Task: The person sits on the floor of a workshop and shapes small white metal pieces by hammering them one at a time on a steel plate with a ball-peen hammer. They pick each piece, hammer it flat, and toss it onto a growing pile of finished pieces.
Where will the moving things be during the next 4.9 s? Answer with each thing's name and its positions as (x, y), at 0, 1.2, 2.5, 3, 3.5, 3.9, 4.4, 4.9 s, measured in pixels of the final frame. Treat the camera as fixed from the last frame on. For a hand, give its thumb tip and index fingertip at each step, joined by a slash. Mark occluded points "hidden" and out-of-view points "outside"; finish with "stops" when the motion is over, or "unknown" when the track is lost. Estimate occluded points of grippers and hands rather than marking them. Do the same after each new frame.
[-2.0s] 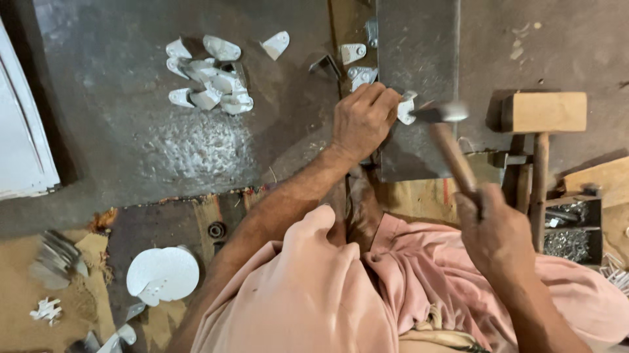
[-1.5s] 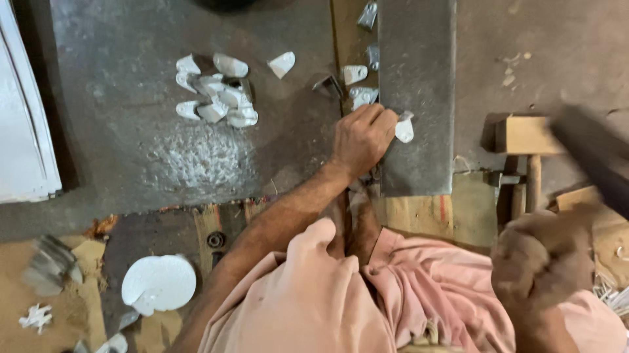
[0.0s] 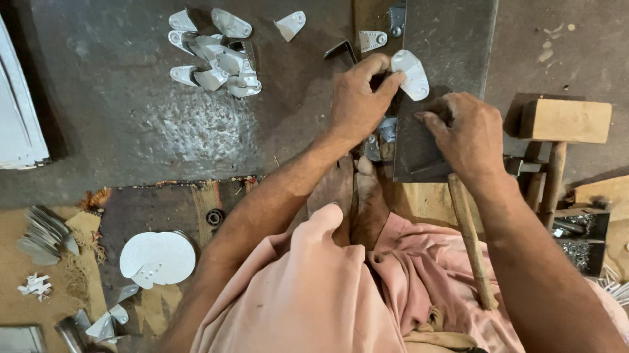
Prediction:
steel hammer with wooden handle: (464, 218) (459, 146) (465, 214) (465, 214) (465, 214) (465, 214) (465, 214) (483, 178)
small white bent metal piece: (410, 75) (425, 104) hidden (201, 11) stops
small white bent metal piece: (290, 25) (290, 25) hidden hidden (367, 19) (416, 69) (427, 85) (428, 94)
left hand: (401, 75)/(394, 68) (412, 96)/(409, 95) (281, 26)/(290, 17) (326, 17)/outside (369, 10)/outside (411, 61)/(408, 51) (417, 80)/(413, 72) (416, 87)/(410, 83)
right hand: (427, 112)/(438, 107) (474, 190)/(485, 190) (478, 236)/(467, 235) (487, 224)/(483, 224) (467, 142)/(466, 134) (433, 110)/(441, 100) (484, 184)/(489, 173) (477, 214)/(474, 214)

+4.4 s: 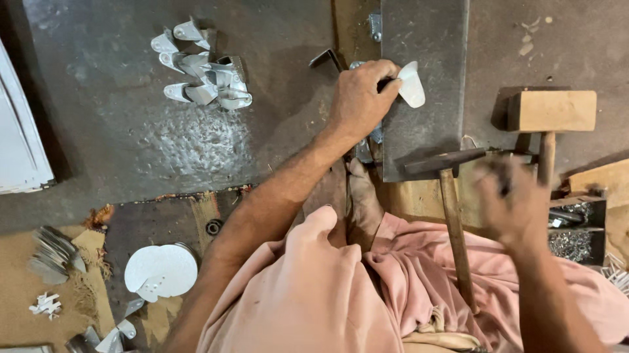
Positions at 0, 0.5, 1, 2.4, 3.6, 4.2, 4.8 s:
steel hammer with wooden handle: (452, 209) (469, 171) (458, 142) (451, 215) stops
small white bent metal piece: (410, 85) (410, 94) (409, 96) (393, 95) (387, 60) (403, 70) (405, 76)
left hand: (400, 82)/(396, 74) (400, 88)/(394, 85) (398, 92)/(395, 89) (381, 88)/(376, 77) (379, 66)/(373, 61) (394, 70)/(387, 63) (396, 75)/(387, 69)
right hand: (475, 179)/(480, 167) (471, 208)/(469, 209) (467, 183)/(472, 181) (487, 163)/(484, 165) (425, 98)/(426, 93) (464, 116)/(473, 115) (458, 127)/(461, 135)

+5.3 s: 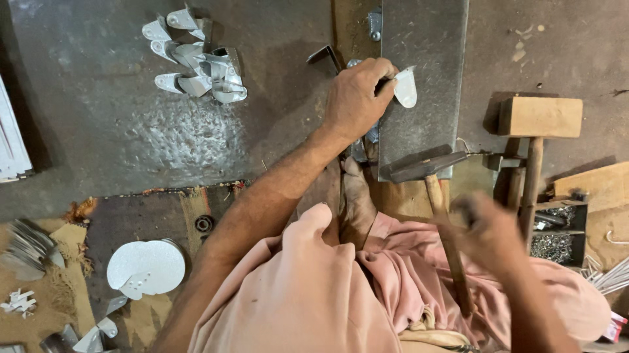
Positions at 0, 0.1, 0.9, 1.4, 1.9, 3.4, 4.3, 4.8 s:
steel hammer with wooden handle: (441, 214) (442, 211) (459, 137) (472, 145) (534, 135) (437, 197) (437, 197) (461, 167)
small white bent metal piece: (405, 87) (405, 90) (406, 91) (404, 93) (326, 54) (256, 44) stops
small white metal piece with rivet: hidden hidden hidden hidden hidden (336, 71) (403, 83) (406, 92)
left hand: (395, 82)/(392, 77) (394, 83)/(390, 78) (393, 86)/(391, 83) (390, 87)/(385, 86) (316, 58)/(309, 51) (337, 72)/(335, 70) (394, 80)/(388, 75) (394, 88)/(389, 86)
right hand: (449, 215)/(464, 207) (436, 228)/(455, 227) (459, 171)/(469, 164) (473, 178)/(478, 184) (492, 159)/(489, 168) (489, 180)/(482, 176) (455, 171)/(468, 162) (467, 207)/(469, 211)

